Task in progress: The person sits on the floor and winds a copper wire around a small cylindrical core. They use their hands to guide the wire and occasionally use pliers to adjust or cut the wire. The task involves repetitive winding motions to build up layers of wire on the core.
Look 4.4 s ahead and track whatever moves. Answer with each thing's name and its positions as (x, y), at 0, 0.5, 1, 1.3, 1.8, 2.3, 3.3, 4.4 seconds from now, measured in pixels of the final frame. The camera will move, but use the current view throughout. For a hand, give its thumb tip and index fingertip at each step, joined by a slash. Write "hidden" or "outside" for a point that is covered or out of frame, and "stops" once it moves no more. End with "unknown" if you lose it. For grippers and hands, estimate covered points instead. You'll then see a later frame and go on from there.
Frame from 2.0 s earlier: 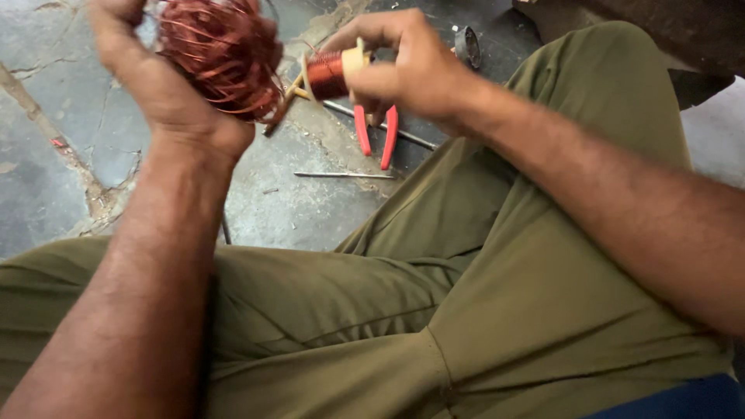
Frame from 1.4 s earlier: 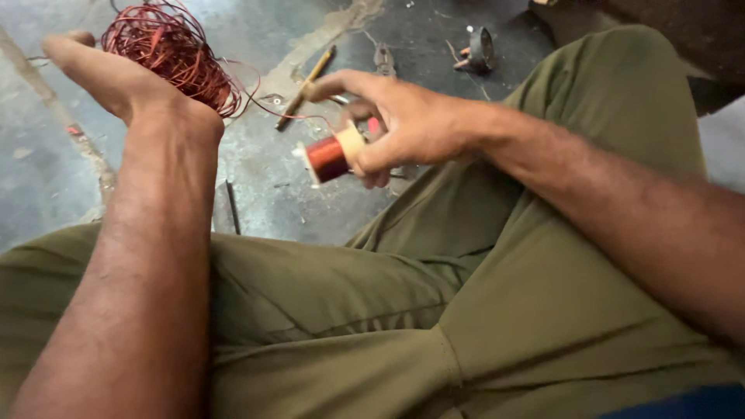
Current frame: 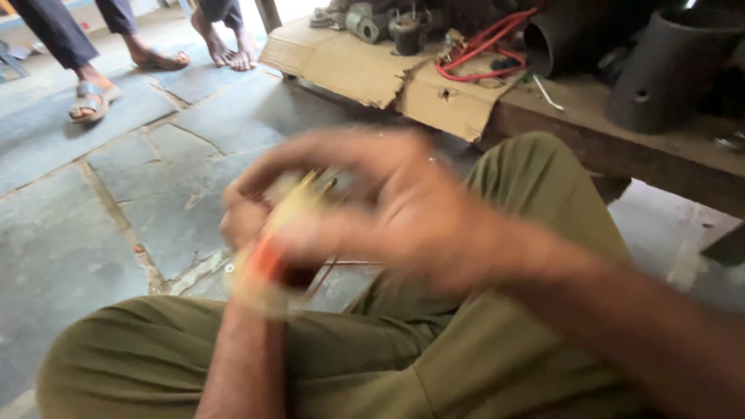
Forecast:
tangled bundle of copper wire: (265, 209) (383, 231) (282, 177) (314, 198) (313, 191) (288, 204) (360, 205) (277, 163)
white spool wound with copper wire: (285, 247) (366, 122) (351, 182) (371, 207) (369, 176) (338, 235) (390, 196) (361, 184)
left hand: (239, 195)/(261, 182) (345, 173)/(392, 202) (265, 138)/(297, 147) (292, 160)/(319, 167) (288, 155)/(313, 163) (264, 161)/(274, 180) (380, 224)/(357, 180) (251, 147)/(296, 143)
right hand: (310, 210)/(281, 160) (357, 121)/(361, 105) (353, 178)/(362, 171) (352, 207)/(360, 197) (369, 161)/(373, 172) (337, 222)/(323, 214) (375, 163)/(370, 185) (364, 149)/(356, 165)

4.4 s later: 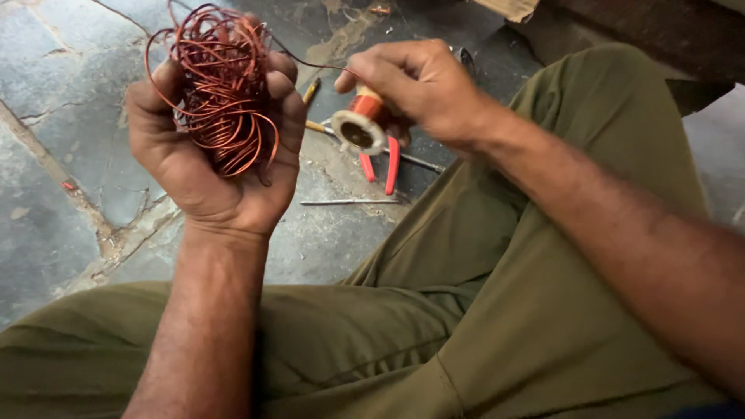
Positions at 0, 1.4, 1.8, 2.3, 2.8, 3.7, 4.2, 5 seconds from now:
tangled bundle of copper wire: (223, 93) (248, 98) (220, 103) (369, 115) (393, 175) (294, 99) (314, 106) (289, 120)
white spool wound with copper wire: (367, 114) (335, 131) (359, 158) (410, 17) (477, 38) (411, 62) (409, 73) (428, 61)
left hand: (165, 64)/(252, 50) (208, 64)/(242, 63) (189, 60)/(200, 70) (391, 106)/(375, 53) (418, 193)/(404, 109) (286, 97)/(319, 44) (283, 75)/(334, 49) (302, 76)/(309, 74)
right hand: (373, 55)/(358, 79) (339, 132)/(348, 117) (369, 134)/(354, 134) (415, 33)/outside outside/(413, 26) (420, 54)/(426, 51) (435, 46)/(397, 76) (438, 60)/(417, 69)

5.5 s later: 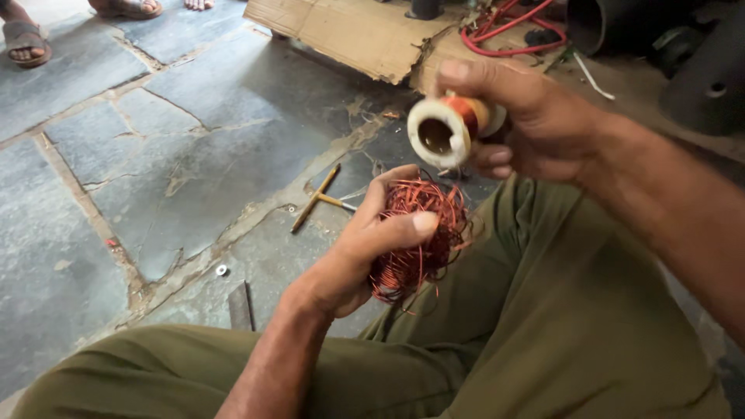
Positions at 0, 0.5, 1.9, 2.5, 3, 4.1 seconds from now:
tangled bundle of copper wire: (419, 235) (415, 248) (249, 177) (298, 181) (336, 182) (277, 172)
white spool wound with copper wire: (456, 125) (433, 150) (407, 177) (433, 168) (431, 186) (396, 161)
left hand: (418, 215)/(420, 172) (441, 245)/(428, 211) (213, 156)/(298, 118) (270, 152)/(337, 151) (282, 135)/(353, 142) (220, 127)/(292, 125)
right hand: (454, 67)/(457, 128) (440, 110)/(440, 161) (424, 147)/(412, 164) (438, 178)/(423, 152) (428, 199)/(415, 170) (390, 169)/(386, 157)

